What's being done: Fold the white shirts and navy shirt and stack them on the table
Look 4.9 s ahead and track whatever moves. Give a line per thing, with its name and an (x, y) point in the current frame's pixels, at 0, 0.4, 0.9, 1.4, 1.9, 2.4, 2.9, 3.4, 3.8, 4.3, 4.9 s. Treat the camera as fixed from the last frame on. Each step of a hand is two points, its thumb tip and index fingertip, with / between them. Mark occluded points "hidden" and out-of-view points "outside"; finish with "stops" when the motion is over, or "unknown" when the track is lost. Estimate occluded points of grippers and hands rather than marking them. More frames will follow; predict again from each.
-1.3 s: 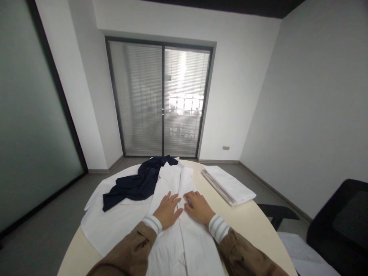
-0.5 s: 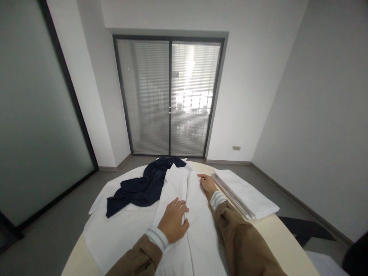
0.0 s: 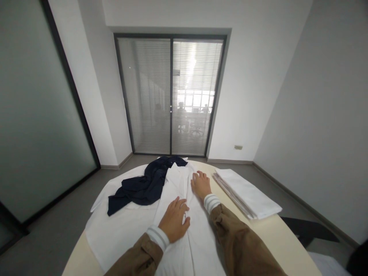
white collared shirt: (189, 213) (189, 215) (189, 223) (189, 232) (186, 235) (191, 229) (197, 232) (198, 234) (198, 230) (198, 233) (194, 234)
left hand: (186, 220)/(190, 211) (189, 220)/(189, 202) (186, 219)/(188, 211) (184, 218)/(187, 214) (181, 238)/(185, 232) (187, 256)/(195, 233) (193, 239)/(204, 233) (205, 265)/(208, 252) outside/(212, 270) outside outside
right hand: (192, 181)/(193, 175) (185, 187)/(187, 178) (191, 200)/(187, 195) (198, 247)/(188, 248) (192, 240)/(188, 239) (196, 226)/(196, 207) (202, 217)/(196, 203) (200, 219)/(197, 218) (201, 218)/(198, 216) (202, 216)/(198, 216) (200, 228)/(192, 214)

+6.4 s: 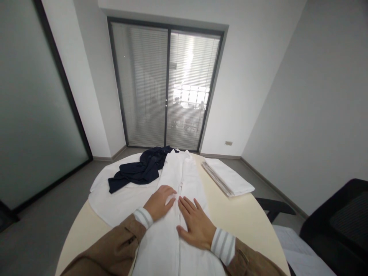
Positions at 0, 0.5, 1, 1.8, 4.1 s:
white collared shirt: (178, 205) (179, 203) (179, 202) (181, 199) (186, 205)
left hand: (175, 202)/(176, 199) (172, 196)/(174, 193) (164, 184)/(164, 177) (168, 174)/(167, 171) (169, 188)/(165, 185)
right hand: (178, 229)/(176, 202) (183, 198)/(181, 186) (183, 198)/(181, 184) (197, 175)/(198, 169) (205, 188)/(203, 178)

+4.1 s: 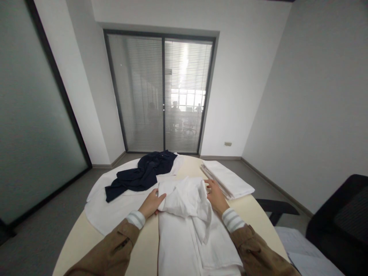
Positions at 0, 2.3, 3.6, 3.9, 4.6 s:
white collared shirt: (185, 211) (186, 216) (185, 218) stops
left hand: (167, 193)/(163, 190) (164, 195)/(161, 183) (165, 190)/(158, 181) (162, 184)/(162, 181) (161, 186)/(163, 184)

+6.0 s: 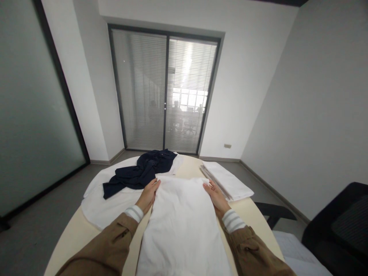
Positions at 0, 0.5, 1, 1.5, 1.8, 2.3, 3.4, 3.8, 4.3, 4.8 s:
white collared shirt: (182, 218) (183, 219) (185, 218) (179, 212) (184, 208) (182, 203) (182, 202) (182, 202) (183, 201) (185, 199)
left hand: (162, 181)/(163, 179) (163, 180)/(162, 182) (169, 188)/(165, 184) (164, 184)/(160, 176) (167, 192)/(164, 181) (164, 193)/(161, 178) (164, 205)/(165, 189) (162, 226)/(170, 202) (169, 207)/(168, 196) (167, 202)/(169, 195)
right hand: (204, 184)/(201, 180) (205, 181)/(201, 182) (209, 180)/(203, 180) (200, 191)/(198, 185) (203, 185)/(203, 178) (201, 187)/(204, 174) (200, 199)/(199, 191) (205, 222)/(198, 191) (206, 210)/(200, 194) (206, 201)/(204, 193)

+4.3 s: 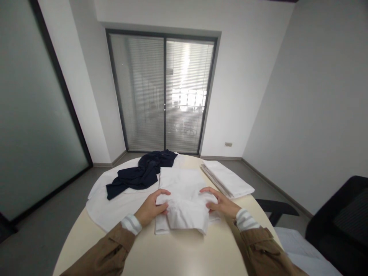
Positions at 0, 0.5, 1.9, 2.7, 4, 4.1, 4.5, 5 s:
white collared shirt: (185, 199) (186, 197) (183, 197) (184, 199) (185, 205) (184, 204) (182, 207) (181, 213)
left hand: (171, 205)/(170, 195) (169, 200)/(170, 193) (180, 224)/(180, 216) (184, 236)/(182, 230) (187, 232)/(191, 209) (188, 233)/(192, 210) (189, 238)/(193, 213) (175, 187)/(170, 177)
right hand: (207, 207)/(201, 192) (206, 198)/(205, 190) (199, 216)/(194, 208) (196, 233)/(196, 217) (193, 207)/(188, 200) (188, 192)/(185, 185) (183, 188)/(186, 178) (184, 187)/(188, 179)

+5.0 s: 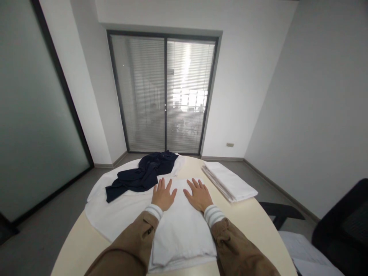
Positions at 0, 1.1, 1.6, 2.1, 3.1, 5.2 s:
white collared shirt: (182, 216) (183, 217) (184, 217) (185, 219) (185, 211) (188, 206)
left hand: (175, 189)/(170, 179) (178, 197)/(172, 185) (177, 202)/(178, 191) (168, 194)/(165, 185) (166, 187)/(165, 178) (165, 188)/(165, 183)
right hand: (185, 190)/(188, 180) (187, 189)/(192, 180) (188, 203)/(185, 187) (195, 198)/(196, 187) (204, 198)/(200, 185) unknown

